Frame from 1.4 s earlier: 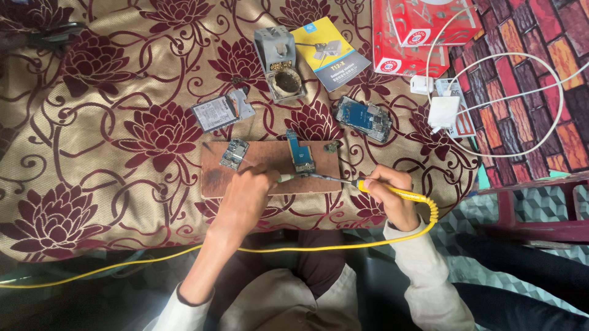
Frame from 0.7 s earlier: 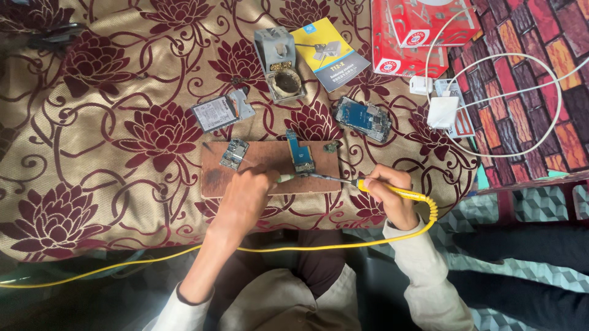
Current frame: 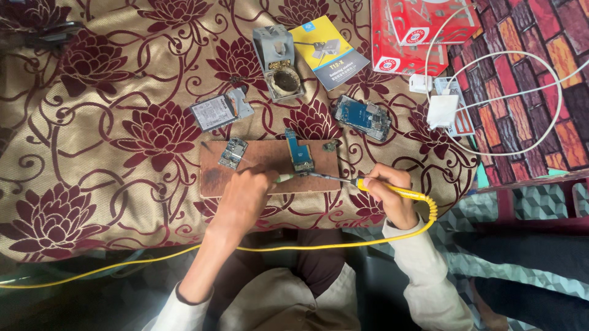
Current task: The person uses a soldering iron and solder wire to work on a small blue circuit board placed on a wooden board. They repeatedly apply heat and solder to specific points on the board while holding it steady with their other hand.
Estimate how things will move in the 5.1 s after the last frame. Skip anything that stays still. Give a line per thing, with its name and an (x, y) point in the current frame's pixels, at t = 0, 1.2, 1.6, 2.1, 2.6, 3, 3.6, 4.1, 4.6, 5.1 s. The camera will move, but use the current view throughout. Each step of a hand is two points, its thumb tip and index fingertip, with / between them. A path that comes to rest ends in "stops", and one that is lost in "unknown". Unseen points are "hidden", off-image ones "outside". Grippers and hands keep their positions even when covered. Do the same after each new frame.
left hand: (268, 186)/(276, 177) (268, 185)/(276, 176) (263, 185)/(277, 174) (259, 185)/(276, 175) (263, 185)/(274, 178) (258, 188)/(265, 181) (257, 182)/(265, 176) (256, 183)/(267, 176) (256, 182)/(266, 175) (248, 185)/(266, 173)

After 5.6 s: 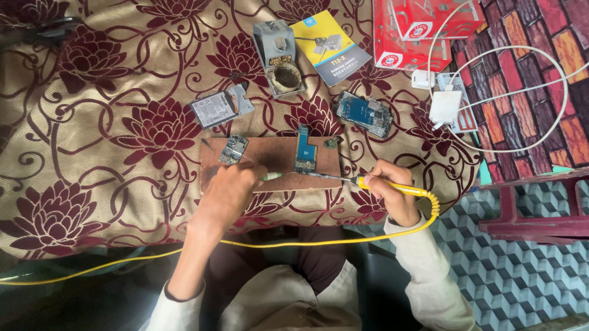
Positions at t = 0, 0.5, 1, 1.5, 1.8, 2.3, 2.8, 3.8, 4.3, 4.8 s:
yellow soldering iron: (364, 182) (364, 182) (361, 182) (355, 199) (356, 204) (354, 204) (352, 202) (358, 197) (364, 192) (360, 202)
green-handled precision tool: (267, 177) (267, 177) (265, 176) (274, 183) (274, 184) (276, 181) (275, 182) (277, 176) stops
left hand: (245, 185)/(264, 173) (249, 185)/(264, 174) (260, 180)/(263, 177) (278, 187)/(272, 178) (277, 190)/(271, 181) (270, 189)/(270, 179) (267, 192)/(270, 180) (274, 182)/(272, 174) (272, 180)/(274, 172) (272, 180)/(276, 169)
right hand: (369, 179)/(374, 188) (369, 179)/(374, 187) (366, 178)/(373, 188) (360, 199)/(364, 207) (362, 203)/(363, 209) (361, 203)/(362, 208) (359, 202)/(359, 204) (367, 195)/(366, 198) (373, 191)/(372, 194) (368, 203)/(369, 204)

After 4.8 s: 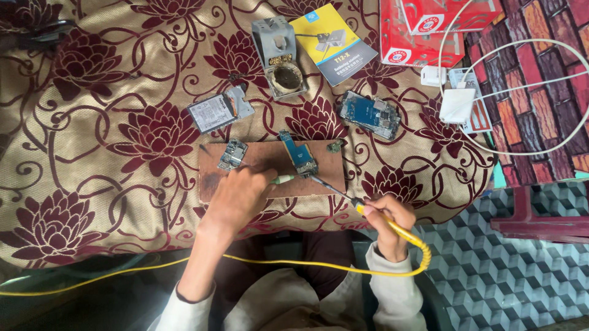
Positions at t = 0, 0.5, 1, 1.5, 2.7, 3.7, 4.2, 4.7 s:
yellow soldering iron: (363, 209) (353, 214) (348, 216) (351, 216) (342, 229) (345, 216) (354, 193) (358, 191)
small blue L-shaped circuit board: (299, 154) (299, 154) (308, 154) (311, 156) (313, 156) (291, 158) stops
right hand: (371, 210)/(372, 211) (357, 215)/(362, 218) (352, 217)/(357, 216) (355, 216)/(361, 218) (345, 230)/(352, 231) (348, 217)/(353, 219) (355, 193)/(363, 197) (359, 189)/(368, 195)

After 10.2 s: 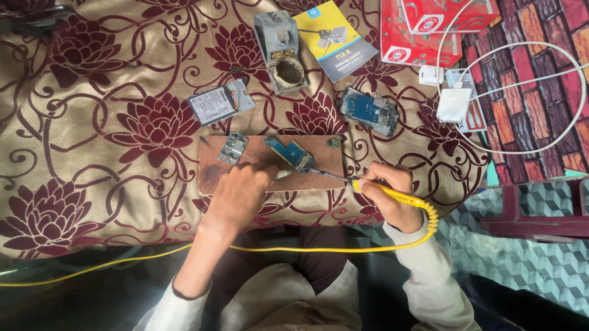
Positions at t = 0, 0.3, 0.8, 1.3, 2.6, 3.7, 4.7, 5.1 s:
left hand: (258, 183)/(272, 169) (259, 184)/(273, 170) (254, 186)/(270, 172) (255, 185)/(265, 175) (262, 184)/(267, 181) (261, 181)/(274, 167) stops

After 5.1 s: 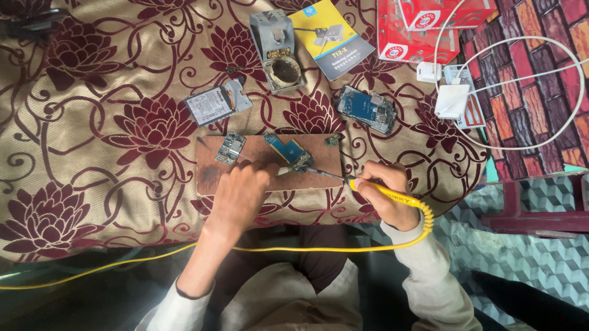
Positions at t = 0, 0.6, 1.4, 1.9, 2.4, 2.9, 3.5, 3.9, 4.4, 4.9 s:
yellow soldering iron: (355, 184) (357, 184) (355, 186) (359, 181) (363, 172) (364, 171) (364, 168) (364, 169) (364, 168) (360, 173)
left hand: (260, 182)/(272, 169) (261, 183)/(276, 167) (260, 181)/(274, 166) (269, 179)/(273, 172) (279, 175)/(284, 162) (277, 173)/(278, 159) (275, 173)/(276, 161) (274, 175)/(276, 162) (266, 174)/(274, 163) (266, 174)/(271, 165)
right hand: (356, 184)/(367, 190) (358, 182)/(370, 189) (357, 185)/(368, 191) (361, 181)/(368, 184) (366, 172)/(366, 171) (369, 168)/(371, 172) (369, 165)/(370, 171) (368, 166)/(371, 170) (369, 165)/(371, 170) (364, 171)/(368, 176)

